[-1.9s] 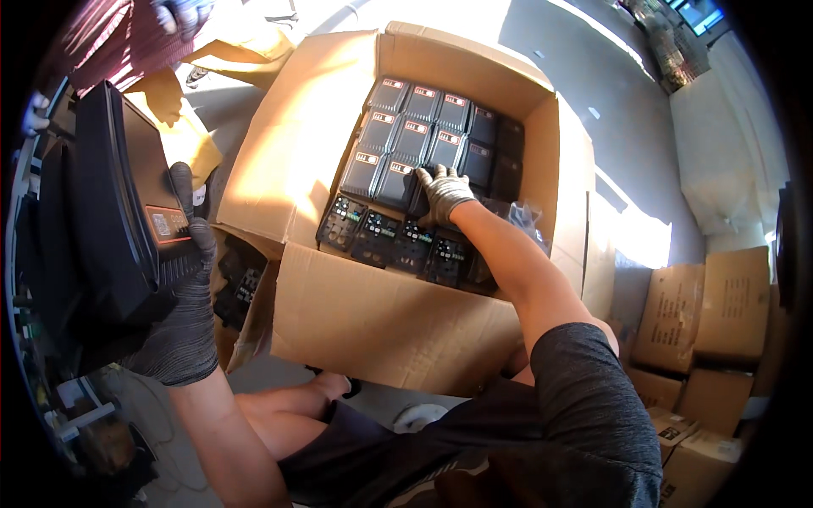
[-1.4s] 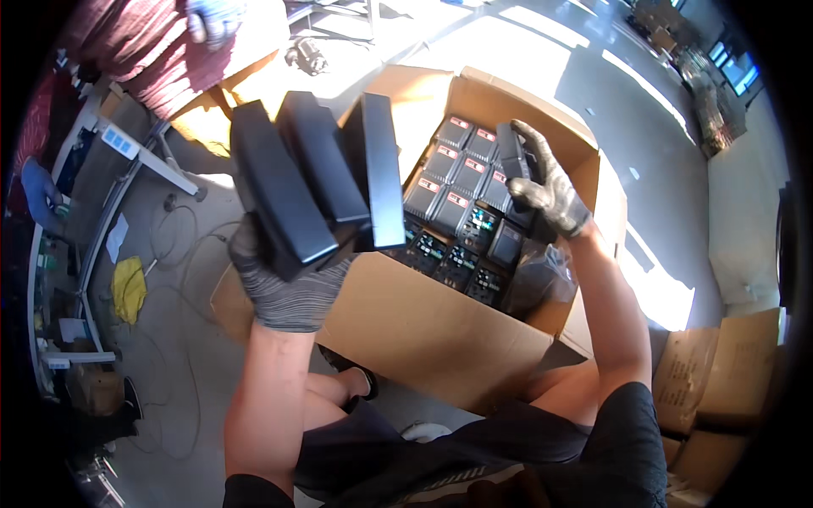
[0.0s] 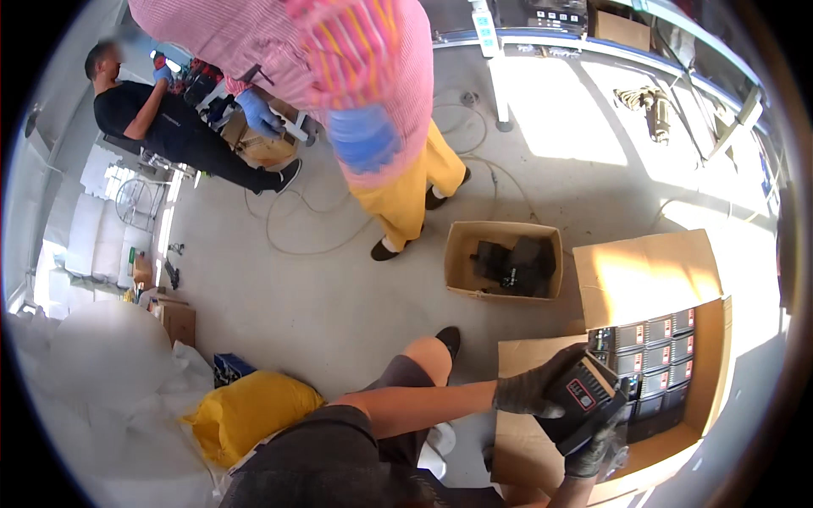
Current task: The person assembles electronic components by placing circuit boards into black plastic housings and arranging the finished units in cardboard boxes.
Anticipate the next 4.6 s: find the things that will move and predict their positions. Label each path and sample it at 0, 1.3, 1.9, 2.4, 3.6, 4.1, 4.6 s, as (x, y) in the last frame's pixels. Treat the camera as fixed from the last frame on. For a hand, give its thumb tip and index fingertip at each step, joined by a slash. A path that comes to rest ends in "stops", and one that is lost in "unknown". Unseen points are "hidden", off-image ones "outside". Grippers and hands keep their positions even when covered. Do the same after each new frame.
stack of black plastic covers: (582, 400) (640, 448) (490, 342) (417, 221) (251, 67) (162, 151) (139, 173)
left hand: (563, 414)/(587, 341) outside/(570, 400) (446, 248)/(524, 267) (222, 207)/(351, 208) (140, 84)/(217, 45) (113, 178)/(155, 153) (106, 179)/(134, 184)
right hand: (613, 424)/(618, 386) (692, 417)/(631, 376) (628, 299)/(594, 255) (486, 167)/(502, 129) (307, 92)/(313, 74) (194, 88)/(227, 87) (152, 162)/(165, 144)

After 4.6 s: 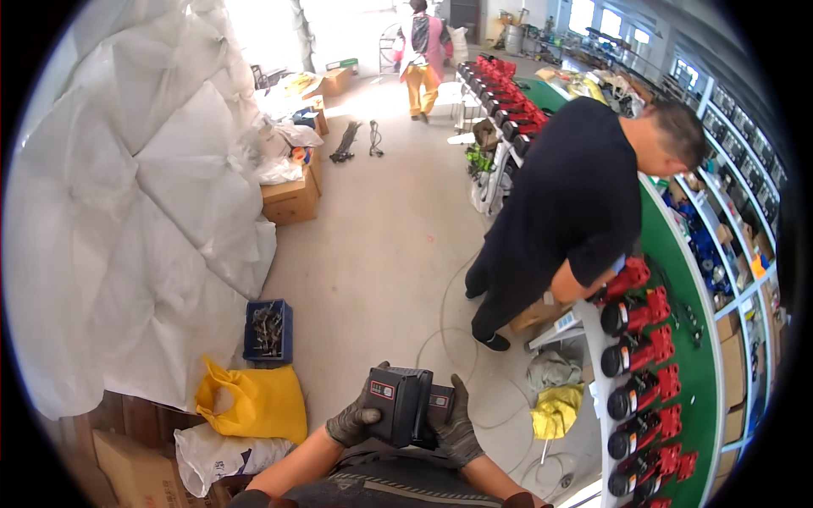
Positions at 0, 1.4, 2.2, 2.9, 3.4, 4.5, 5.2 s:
stack of black plastic covers: (406, 406) (355, 124) (383, 111) (344, 162) (283, 203) (239, 408) outside
left hand: (378, 410)/(394, 365) (349, 112)/(355, 124) (377, 96)/(394, 121) (340, 148)/(357, 177) (281, 187)/(282, 233) (232, 410)/(252, 448) outside
right hand: (425, 408)/(457, 373) (364, 117)/(363, 133) (379, 105)/(389, 124) (328, 156)/(347, 180) (264, 199)/(285, 224) (217, 411)/(231, 434) outside

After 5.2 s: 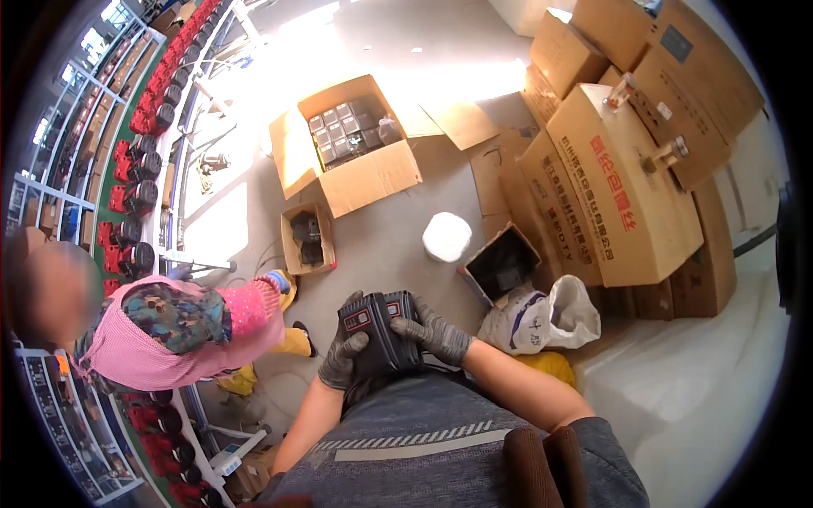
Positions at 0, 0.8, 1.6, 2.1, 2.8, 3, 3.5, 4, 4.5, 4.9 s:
stack of black plastic covers: (380, 330) (358, 131) (456, 172) (469, 165) (432, 186) (427, 188) (435, 162) (483, 171) (499, 175) (497, 171)
flat cardboard sheet: (457, 117) (457, 117) (457, 117) (524, 97) (472, 124) stops
left hand: (364, 337)/(365, 292) (336, 117)/(366, 129) (431, 146)/(448, 156) (444, 140)/(469, 146) (406, 161)/(434, 176) (404, 164)/(430, 181) (416, 148)/(431, 158) (475, 157)/(470, 168) (493, 173)/(493, 173) (450, 204)/(447, 204)
right hand: (393, 320)/(394, 296) (363, 122)/(381, 131) (483, 167)/(485, 180) (556, 108)/(561, 108) (436, 153)/(438, 166) (432, 155)/(435, 168) (435, 146)/(440, 158) (491, 157)/(484, 165) (494, 170)/(501, 165) (496, 165)/(499, 153)

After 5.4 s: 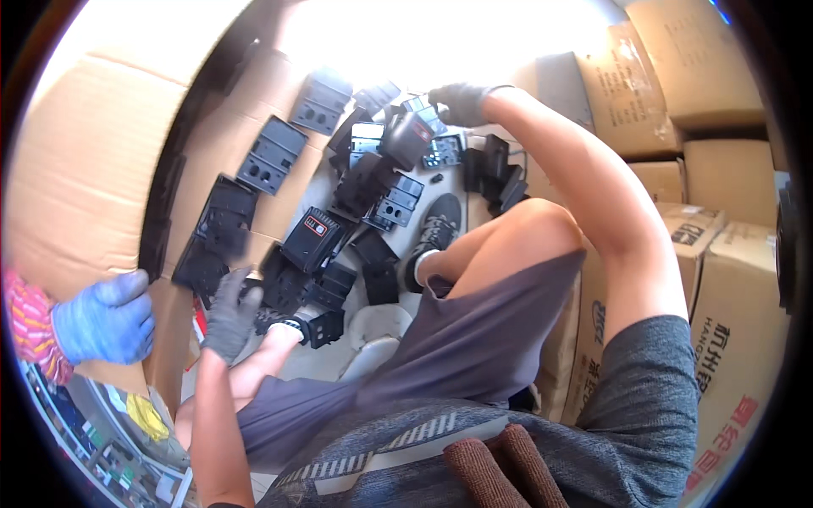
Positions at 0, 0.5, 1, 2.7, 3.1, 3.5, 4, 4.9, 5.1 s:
pair of black plastic covers: hidden hidden hidden (503, 203) (513, 189) (566, 207) outside outside outside
pair of black plastic covers: hidden hidden hidden (527, 137) (527, 137) (527, 137) (527, 137) (510, 141) (515, 137)
left hand: (254, 289)/(249, 264) (223, 308)/(218, 287) (217, 328)/(209, 303) (184, 265)/(179, 254) (207, 244)/(205, 218) (235, 277)/(238, 242) (252, 277)/(252, 241) (252, 288)/(251, 256) (253, 282)/(251, 248)
right hand: (444, 114)/(434, 100) (460, 177)/(450, 166) (450, 181)/(443, 166) (505, 229)/(523, 228) (499, 196)/(532, 185) (591, 209)/(569, 187) (567, 6)/(551, 14) (507, 150)/(506, 147) (517, 157)/(519, 151)

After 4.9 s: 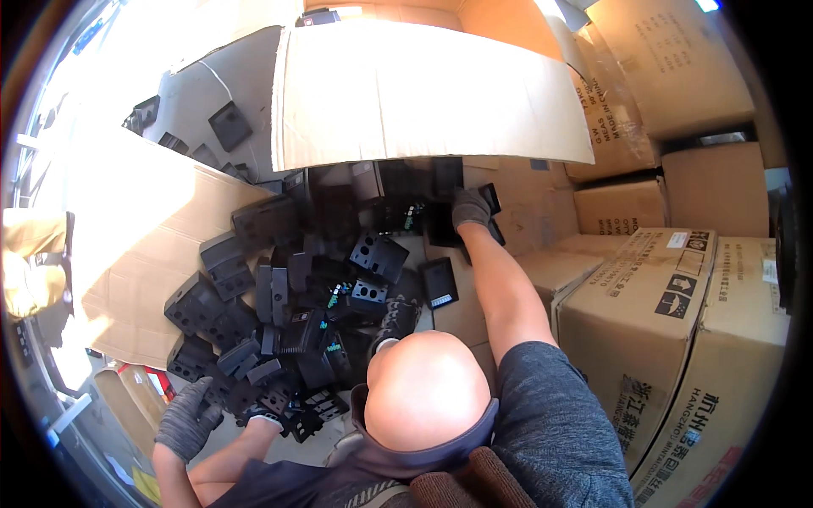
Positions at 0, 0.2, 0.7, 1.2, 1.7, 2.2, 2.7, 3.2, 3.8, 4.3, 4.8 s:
pair of black plastic covers: (462, 188) (468, 187) outside hidden hidden hidden hidden hidden hidden hidden hidden
bunch of black plastic covers: (441, 251) (441, 251) (441, 251) (447, 247) (492, 237) (445, 27) hidden hidden hidden hidden hidden
black ribbed housing cover: (375, 180) (375, 180) (375, 180) (375, 180) (375, 180) (375, 180) (365, 187) (371, 185) (273, 288) outside hidden
black housing base with circuit board: hidden hidden hidden hidden hidden hidden hidden hidden (275, 365) (217, 349) (299, 359)
black plastic cover: hidden hidden hidden hidden hidden hidden hidden hidden (335, 213) (335, 213) (391, 180)
left hand: (217, 409)/(207, 376) (216, 406)/(205, 372) (219, 410)/(208, 374) (217, 414)/(207, 378) (217, 407)/(208, 373) (218, 413)/(208, 381) (220, 406)/(212, 374) (218, 405)/(211, 372) (272, 422)/(227, 325) (205, 372)/(209, 349) (279, 381)/(282, 367)
right hand: (461, 196)/(460, 192) (473, 207)/(474, 198) (576, 92)/(566, 60) (444, 255)/(444, 239) (500, 248)/(503, 236) (439, 154)/(416, 137) (358, 181)/(367, 148) (366, 216)/(386, 196) (298, 242)/(280, 255) outside (395, 192)/(404, 157)

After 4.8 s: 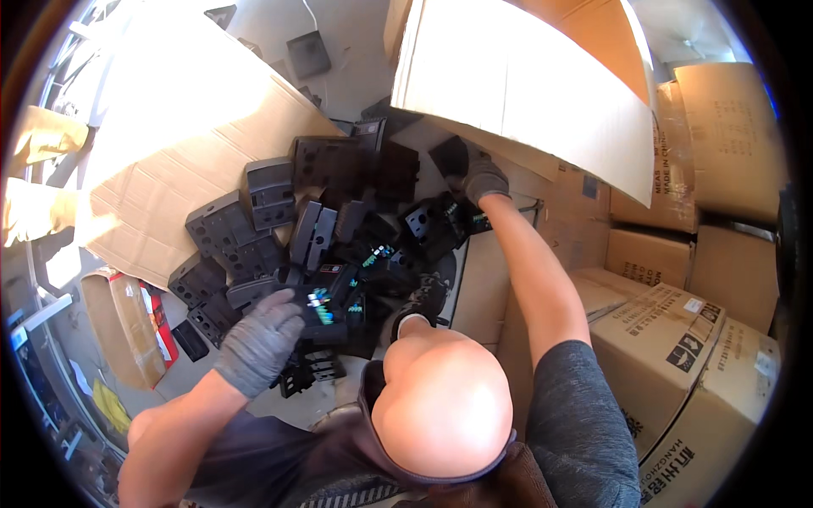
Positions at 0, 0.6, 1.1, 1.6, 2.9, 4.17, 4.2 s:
black housing base with circuit board: (318, 315) (354, 320) hidden hidden hidden hidden hidden
black plastic housing: (313, 234) (313, 234) (299, 236) (272, 195) hidden hidden hidden
left hand: (289, 334)/(298, 320) (342, 335)/(348, 323) (305, 257)/(278, 219) (302, 232)/(290, 230) (296, 224)/(292, 205) (348, 193)/(335, 168) (349, 193)/(339, 168)
right hand: (451, 172)/(467, 141) (447, 216)/(456, 183) (363, 224)/(338, 202) (400, 212)/(388, 182) (436, 202)/(430, 192) (395, 225)/(384, 201) (396, 226)/(385, 202)

